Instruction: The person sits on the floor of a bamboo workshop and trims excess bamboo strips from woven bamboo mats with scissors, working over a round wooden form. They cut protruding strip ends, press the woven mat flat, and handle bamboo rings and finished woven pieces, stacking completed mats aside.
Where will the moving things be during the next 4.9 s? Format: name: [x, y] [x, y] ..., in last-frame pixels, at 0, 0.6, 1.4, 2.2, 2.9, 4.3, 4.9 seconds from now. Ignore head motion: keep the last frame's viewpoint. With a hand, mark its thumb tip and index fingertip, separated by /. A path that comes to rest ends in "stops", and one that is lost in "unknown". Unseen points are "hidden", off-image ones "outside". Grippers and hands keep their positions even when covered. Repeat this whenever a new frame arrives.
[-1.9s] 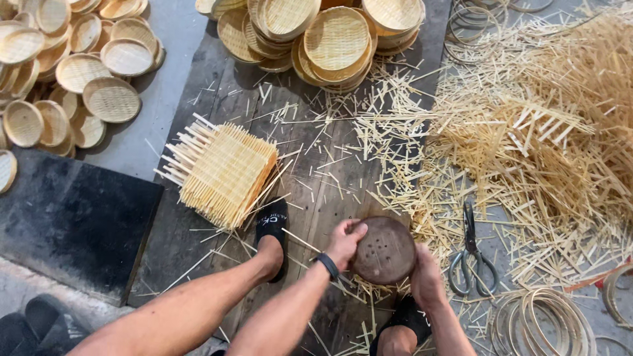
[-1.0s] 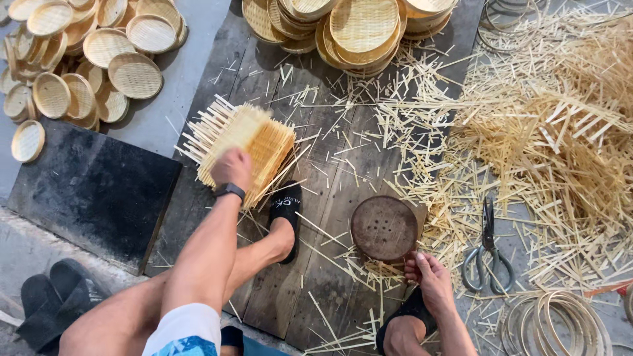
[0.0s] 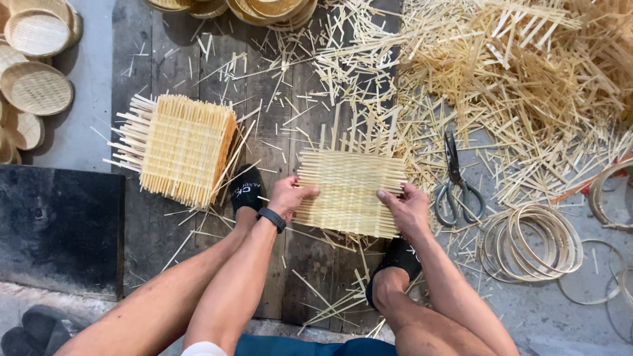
woven bamboo mat: [350, 192] [346, 191] [321, 182] [349, 189] stops
thin bamboo ring: hidden hidden hidden [411, 187] [374, 182] [353, 180] [356, 180]
left hand: [317, 190]/[313, 183] [343, 223]/[340, 226] [315, 218]/[316, 218] [358, 144]/[377, 151] [328, 142]/[337, 158] [321, 172]/[317, 167] [326, 172]/[323, 165]
right hand: [380, 193]/[383, 184] [378, 194]/[385, 184] [428, 187]/[441, 181] [479, 190]/[459, 192] [436, 153]/[417, 177] [385, 178]/[390, 172] [387, 177]/[393, 171]

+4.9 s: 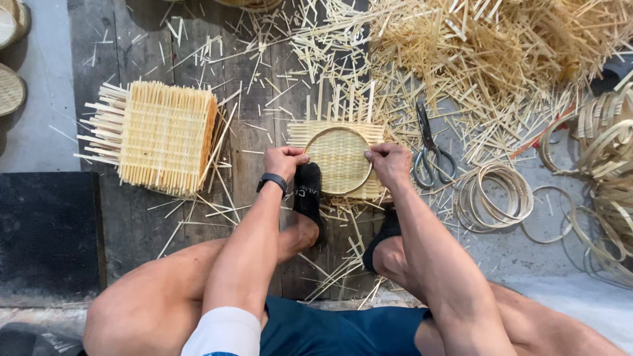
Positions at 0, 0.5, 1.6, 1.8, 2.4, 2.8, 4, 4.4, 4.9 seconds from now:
round wooden form: hidden hidden hidden hidden [331, 161] [334, 165] [342, 166] [341, 167] [341, 171]
woven bamboo mat: [337, 159] [337, 159] [341, 176] [339, 172] [333, 164] [334, 168] [341, 169] stops
thin bamboo ring: [338, 160] [337, 162] [341, 179] [339, 173] hidden hidden hidden hidden hidden
large metal scissors: [429, 148] [429, 148] [429, 148] [429, 148] [424, 149] [423, 159] [385, 168] [389, 161] [378, 159]
left hand: [309, 155]/[305, 149] [309, 159]/[305, 154] [338, 140]/[334, 145] [334, 134]/[332, 138] [318, 190]/[323, 183] [349, 187]/[338, 144] [352, 189]/[347, 152] [345, 191]/[348, 155] [332, 195]/[354, 165]
right hand: [367, 154]/[372, 148] [366, 157]/[371, 151] [343, 141]/[344, 148] [362, 123]/[355, 124] [426, 177]/[432, 166] [416, 181]/[432, 172] [389, 183]/[411, 172] [397, 175]/[413, 163] [387, 175]/[405, 161]

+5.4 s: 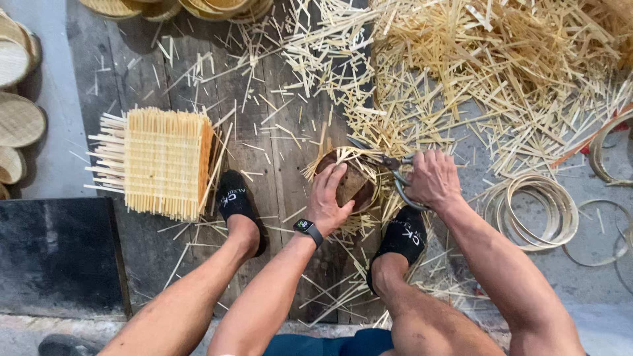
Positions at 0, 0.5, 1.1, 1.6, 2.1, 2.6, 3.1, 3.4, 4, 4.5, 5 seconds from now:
large metal scissors: [392, 164] [394, 166] [404, 182] [408, 175] [410, 171] [401, 166] [397, 169] [405, 169] [394, 166] [394, 168] [392, 171]
left hand: [351, 202]/[343, 165] [345, 203]/[344, 163] [373, 186]/[333, 166] [373, 186]/[336, 165] [374, 193]/[347, 160] [368, 200]/[343, 157] [361, 204]/[349, 156] [366, 193]/[323, 158] [362, 198]/[344, 159] [346, 207]/[359, 168] [338, 214]/[370, 187]
right hand: [412, 177]/[421, 161] [411, 173]/[422, 164] [409, 197]/[432, 187] [429, 184]/[436, 179] [418, 186]/[439, 170] [410, 181]/[428, 165] [407, 181]/[427, 164] [422, 180]/[436, 168] [409, 181]/[427, 167] [411, 174]/[423, 164] [417, 177]/[424, 169]

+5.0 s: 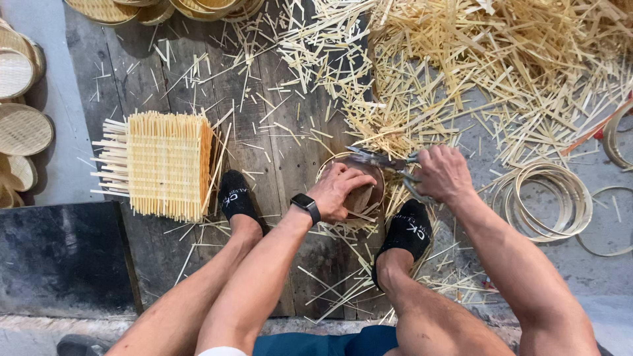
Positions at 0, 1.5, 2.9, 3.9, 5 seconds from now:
round wooden form: [352, 186] [355, 191] [387, 180] [380, 187] [348, 162]
woven bamboo mat: [351, 186] [355, 189] [371, 155] hidden hidden
large metal scissors: [396, 165] [447, 150] stops
woven bamboo mat: hidden [167, 166] [167, 166] [167, 166] [189, 97]
left hand: [342, 210]/[373, 182] [327, 180]/[325, 178] [360, 163]/[359, 151] [364, 168]/[374, 180] [230, 156]/[224, 134]
right hand: [422, 169]/[430, 161] [380, 187]/[382, 190] [381, 184]/[389, 169] [406, 184]/[389, 169] [376, 177]/[373, 177]

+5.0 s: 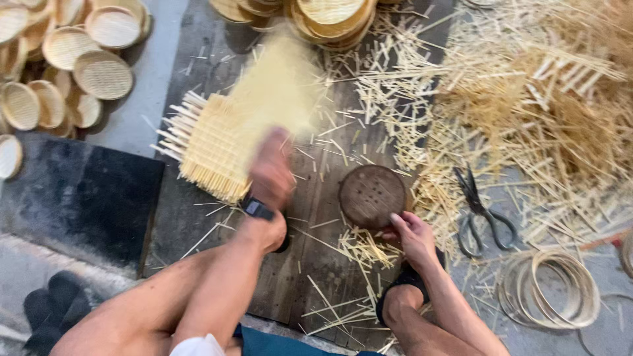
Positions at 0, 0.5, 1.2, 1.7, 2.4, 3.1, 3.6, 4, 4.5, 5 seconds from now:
woven bamboo mat: [277, 94] [376, 198] stops
thin bamboo ring: hidden hidden hidden [559, 287] [412, 191] [391, 196] [385, 201] [391, 194] [386, 202] [379, 194]
left hand: [280, 154]/[282, 134] [347, 214]/[334, 185] [320, 188]/[297, 165] [295, 162]/[274, 143] [376, 177]/[384, 183] [348, 151]/[360, 166] [352, 154]/[350, 175] [338, 164]/[344, 190] [349, 154]/[355, 174] [345, 161]/[348, 160]
right hand: [395, 218]/[391, 218] [399, 208]/[403, 201] [448, 213]/[455, 210] [537, 296]/[539, 295] [484, 198]/[456, 210] [445, 155]/[438, 185] [439, 165]/[431, 192] [462, 162]/[447, 188] [438, 169]/[429, 196] [418, 183]/[413, 183]

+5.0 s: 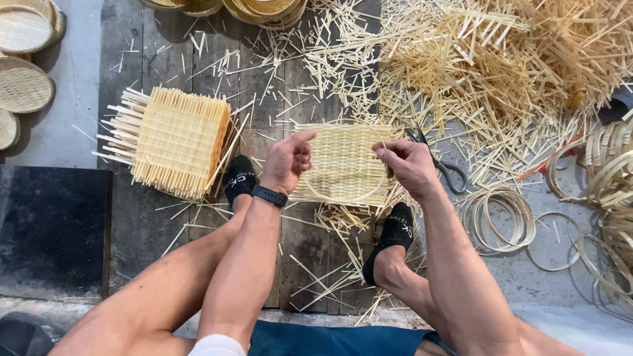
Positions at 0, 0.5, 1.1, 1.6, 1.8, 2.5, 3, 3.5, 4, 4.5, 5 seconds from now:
large metal scissors: [438, 164] [438, 164] [438, 164] [438, 164] [438, 164] [438, 164] [438, 164] [438, 164] [429, 165] [438, 201] [441, 132]
woven bamboo mat: [343, 165] [343, 165] [343, 165] [343, 165] [343, 165] [354, 163] [345, 176] [340, 172] [327, 185] [326, 186] [332, 185]
thin bamboo ring: [345, 165] [338, 171] [338, 167] [343, 167] [343, 170] [351, 176] [346, 181] [340, 173] hidden hidden hidden
left hand: [307, 138]/[311, 138] [307, 166]/[304, 155] [309, 163]/[304, 159] [313, 162]/[308, 159] [314, 163]/[309, 161] [346, 150]/[345, 146] [341, 144]/[341, 146] [345, 149]/[341, 133] [309, 216]/[317, 208] [347, 197]/[319, 155] [347, 214]/[336, 160]
right hand: [379, 147]/[375, 149] [369, 166]/[373, 159] [369, 162]/[373, 159] [374, 161]/[378, 159] [375, 164]/[378, 160] [328, 216]/[329, 178] [349, 143]/[348, 143] [424, 141]/[425, 139] [420, 189]/[436, 173] [450, 228]/[452, 216] [429, 143]/[434, 149]

